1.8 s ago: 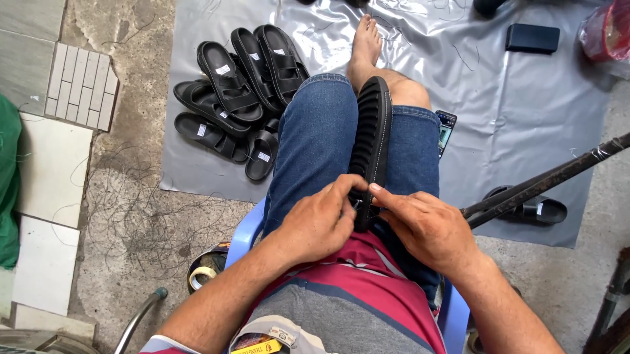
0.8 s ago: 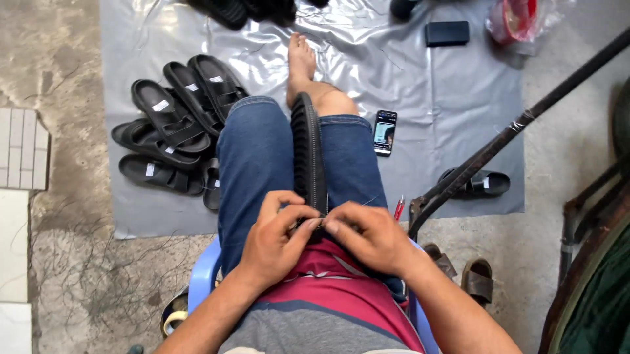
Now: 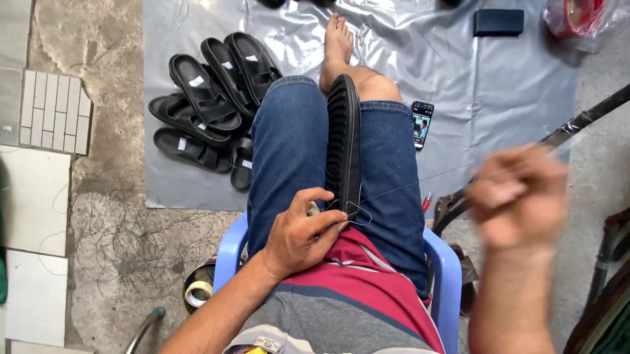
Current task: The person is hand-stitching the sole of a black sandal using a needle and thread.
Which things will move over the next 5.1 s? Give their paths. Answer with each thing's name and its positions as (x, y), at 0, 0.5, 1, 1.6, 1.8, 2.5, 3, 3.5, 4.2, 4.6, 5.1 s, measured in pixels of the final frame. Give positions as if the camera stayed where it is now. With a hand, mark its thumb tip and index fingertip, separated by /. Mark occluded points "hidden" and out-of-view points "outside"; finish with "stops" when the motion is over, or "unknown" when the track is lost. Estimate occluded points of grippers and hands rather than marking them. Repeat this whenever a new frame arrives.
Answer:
stitching needle awl: hidden (373, 203) (372, 197) (375, 201) (376, 199) (395, 205) (350, 196) (349, 194) hidden hidden hidden
thin white thread: (362, 211) (354, 211) (327, 213) (346, 213) (345, 211) (335, 201) (338, 216) stops
left hand: (341, 224)/(342, 220) (319, 221)/(323, 201) (293, 239)/(312, 246) (328, 213)/(334, 193) (319, 207)/(334, 193) (317, 213)/(315, 178) (345, 236)/(335, 193) (344, 232)/(335, 201) stops
right hand: (515, 164)/(520, 173) (368, 205)/(367, 199) (356, 194)/(355, 186) (356, 193)/(353, 189) (355, 193)/(353, 188) (396, 221)/(386, 190) (371, 211)/(357, 196) (375, 204)/(352, 195) (375, 207)/(346, 196) (369, 204)/(348, 193) (374, 206)/(348, 193)

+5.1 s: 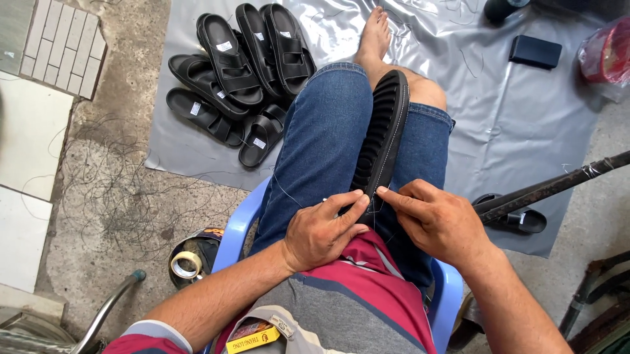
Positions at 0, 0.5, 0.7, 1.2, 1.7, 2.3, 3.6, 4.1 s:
black sandal with ribbed sole and white stitching: (382, 146) (381, 145) (384, 147) (392, 154) (390, 152) (395, 151) (392, 151) (389, 150)
stitching needle awl: hidden hidden hidden (384, 197) (377, 197) (413, 204) hidden (417, 203)
thin white thread: (374, 216) (376, 211) (379, 211) (389, 204) (381, 200) (416, 219) (402, 215) (394, 213)
left hand: (365, 227)/(370, 199) (369, 226)/(377, 203) (365, 224)/(374, 206) (353, 216)/(357, 221) (365, 206)/(394, 181) (390, 218)/(400, 196) (370, 232)/(375, 229) (353, 210)/(360, 207)
right hand: (402, 209)/(380, 190) (390, 199)/(384, 189) (396, 206)/(389, 194) (398, 211)/(389, 194) (399, 212)/(389, 194) (440, 228)/(419, 196) (616, 202)/(624, 185) (401, 193)/(400, 188)

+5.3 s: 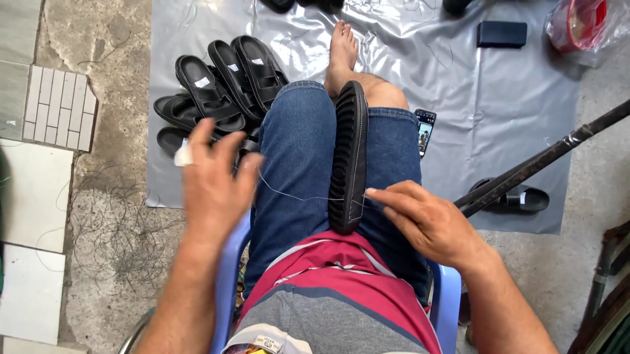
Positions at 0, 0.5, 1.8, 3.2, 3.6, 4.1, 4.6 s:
stitching needle awl: (367, 198) (358, 197) hidden hidden (337, 208) (360, 214) (384, 221)
thin white thread: (313, 198) (351, 210) (339, 209) (334, 214) (334, 209) (370, 210) (375, 210)
left hand: (263, 162)/(251, 145) (346, 220)/(342, 198) (344, 218)/(345, 201) (305, 236)/(314, 237) (326, 217)/(321, 198) (321, 218)/(351, 196) (356, 223)/(362, 213)
right hand: (387, 205)/(369, 187) (383, 205)/(360, 195) (377, 208)/(351, 193) (357, 221)/(346, 208) (360, 218)/(346, 210) (409, 227)/(380, 199) (388, 233)/(380, 192)

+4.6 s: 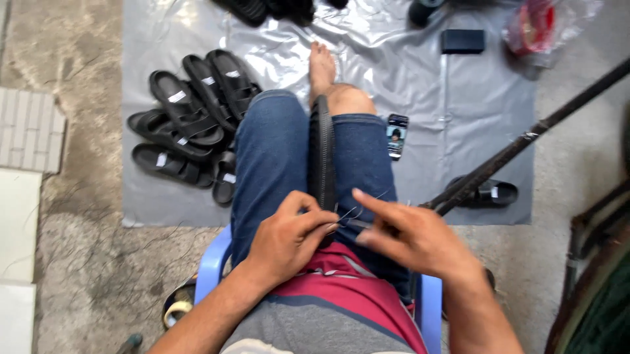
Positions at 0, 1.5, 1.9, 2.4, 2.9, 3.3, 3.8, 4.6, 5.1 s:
stitching needle awl: (358, 223) (343, 210) (350, 216) (347, 218) (326, 208) (326, 211) hidden hidden hidden
thin white thread: (349, 213) (327, 219) (326, 222) (296, 213) (324, 220) stops
left hand: (331, 228)/(337, 218) (293, 251)/(305, 255) (310, 241)/(310, 200) (255, 203)/(266, 210) (316, 231)/(314, 186) (318, 229)/(316, 185) (320, 229)/(320, 186) (325, 232)/(317, 181) (311, 230)/(319, 227)
right hand: (363, 235)/(353, 195) (331, 204)/(327, 202) (340, 210)/(331, 204) (344, 226)/(336, 206) (352, 217)/(332, 209) (353, 217)/(330, 209) (355, 224)/(330, 211) (344, 218)/(335, 208) (343, 219)/(331, 209)

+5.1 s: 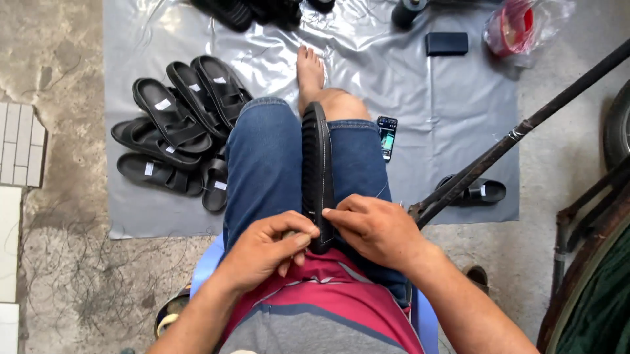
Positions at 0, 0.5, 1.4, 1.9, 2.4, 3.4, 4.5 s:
stitching needle awl: hidden hidden hidden hidden hidden (349, 213) (322, 210)
thin white thread: (317, 228) (321, 224) (328, 216) (330, 223) (331, 222) (322, 224) (312, 218)
left hand: (305, 236)/(312, 232) (296, 227)/(325, 192) (322, 226)/(326, 219) (325, 240)/(327, 231) (290, 226)/(304, 201) (297, 226)/(312, 204) (313, 226)/(310, 176)
right hand: (337, 223)/(324, 213) (344, 225)/(324, 214) (339, 227)/(337, 228) (351, 226)/(351, 226) (369, 210)/(365, 192) (333, 205)/(331, 200) (349, 217)/(327, 207)

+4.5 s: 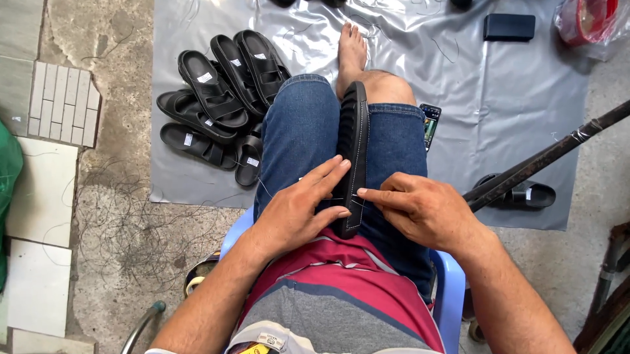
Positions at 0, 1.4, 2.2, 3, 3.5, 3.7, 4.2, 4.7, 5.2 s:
stitching needle awl: (356, 197) hidden hidden (389, 191) hidden hidden hidden (386, 201) (386, 194)
thin white thread: (346, 204) hidden (347, 200) (377, 203) (365, 202) (368, 205) (374, 209) (361, 205) (357, 209)
left hand: (347, 212)/(349, 161) (356, 213)/(356, 162) (338, 213)/(347, 207) (365, 217)/(367, 177) (354, 208)/(359, 204) (354, 219)/(357, 213) (353, 218)/(358, 215) (324, 208)/(334, 199) (345, 226)/(347, 183)
right hand: (384, 207)/(362, 195) (371, 202)/(362, 194) (375, 204)/(364, 190) (420, 209)/(394, 181) (374, 208)/(380, 217) (377, 211)/(381, 207) (518, 173)/(518, 187) (372, 193)/(369, 190) (366, 186)/(365, 182)

